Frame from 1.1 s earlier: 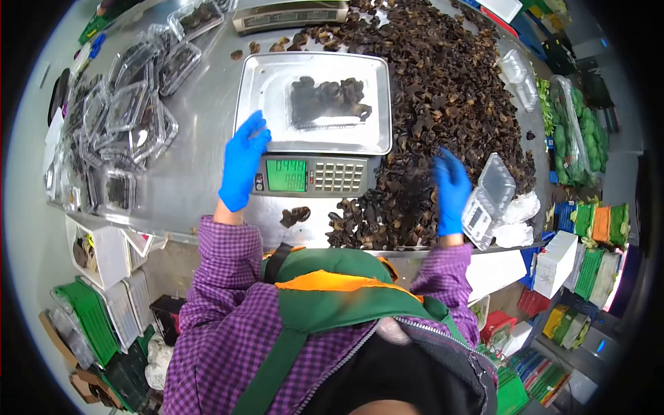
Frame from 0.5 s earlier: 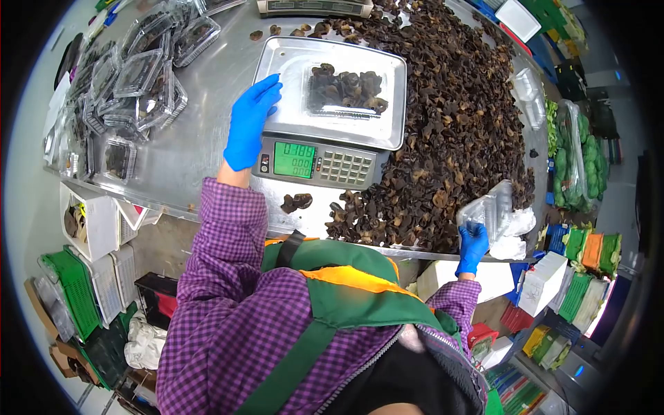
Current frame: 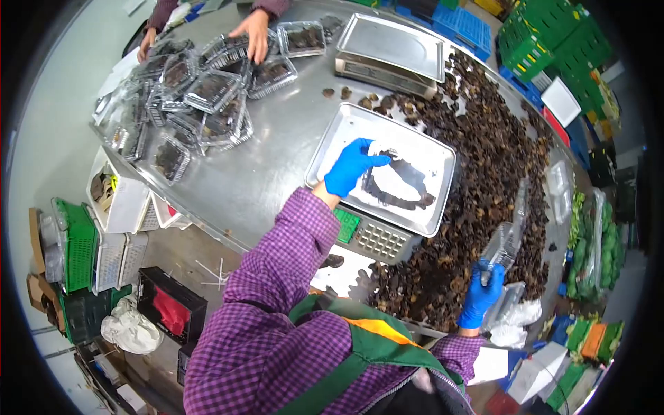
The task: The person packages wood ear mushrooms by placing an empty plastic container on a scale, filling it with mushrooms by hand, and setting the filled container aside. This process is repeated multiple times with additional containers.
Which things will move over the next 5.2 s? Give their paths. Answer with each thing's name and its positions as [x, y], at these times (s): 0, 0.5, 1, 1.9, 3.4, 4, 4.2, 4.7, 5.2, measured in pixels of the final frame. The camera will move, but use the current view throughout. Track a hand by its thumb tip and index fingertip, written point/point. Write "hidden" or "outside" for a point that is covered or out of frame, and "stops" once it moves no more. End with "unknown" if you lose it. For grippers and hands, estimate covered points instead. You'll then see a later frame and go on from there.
clear plastic clamshell container: [397, 182] [283, 52] hidden hidden hidden hidden hidden hidden hidden
clear plastic clamshell container: [504, 241] [464, 208] [429, 167] [410, 168] [410, 168] [410, 168] [410, 168] [410, 168] [416, 167]
handful of wood ear mushrooms: hidden hidden hidden [493, 219] [413, 181] stops
left hand: [385, 160]/[382, 149] [255, 70]/[253, 63] [357, 118]/[351, 98] [387, 174]/[388, 141] [385, 191]/[388, 172] [344, 179]/[345, 161] [351, 175]/[350, 157] [367, 156]/[362, 138] [380, 112]/[388, 108]
right hand: [476, 268]/[482, 266] [435, 239]/[436, 230] [443, 211]/[458, 187] [492, 220]/[502, 214] [454, 199]/[460, 187] [443, 237]/[451, 220] [434, 251]/[439, 242] [450, 245]/[451, 237] [460, 237]/[462, 228]

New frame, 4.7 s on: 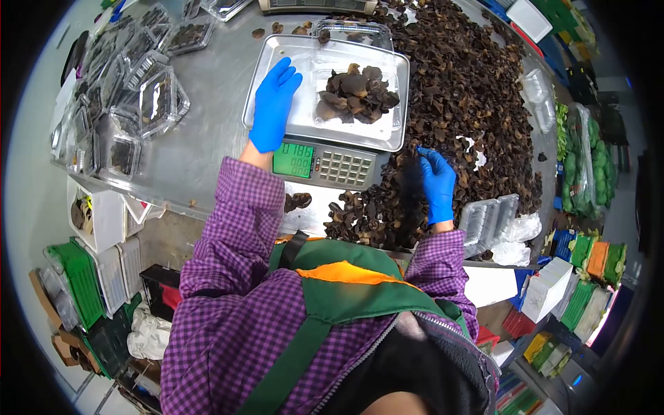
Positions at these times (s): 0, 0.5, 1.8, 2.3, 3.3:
clear plastic clamshell container: [488, 223] [488, 223] [488, 217] [485, 219] [457, 196]
left hand: [296, 77]/[289, 62] [301, 29]/[313, 24] [268, 99]/[271, 81] [299, 68]/[298, 55] [382, 66]/[386, 28]
right hand: [423, 159]/[423, 150] [432, 148]/[433, 138] [471, 215]/[484, 205] [463, 231]/[469, 232] [427, 263]/[434, 256]

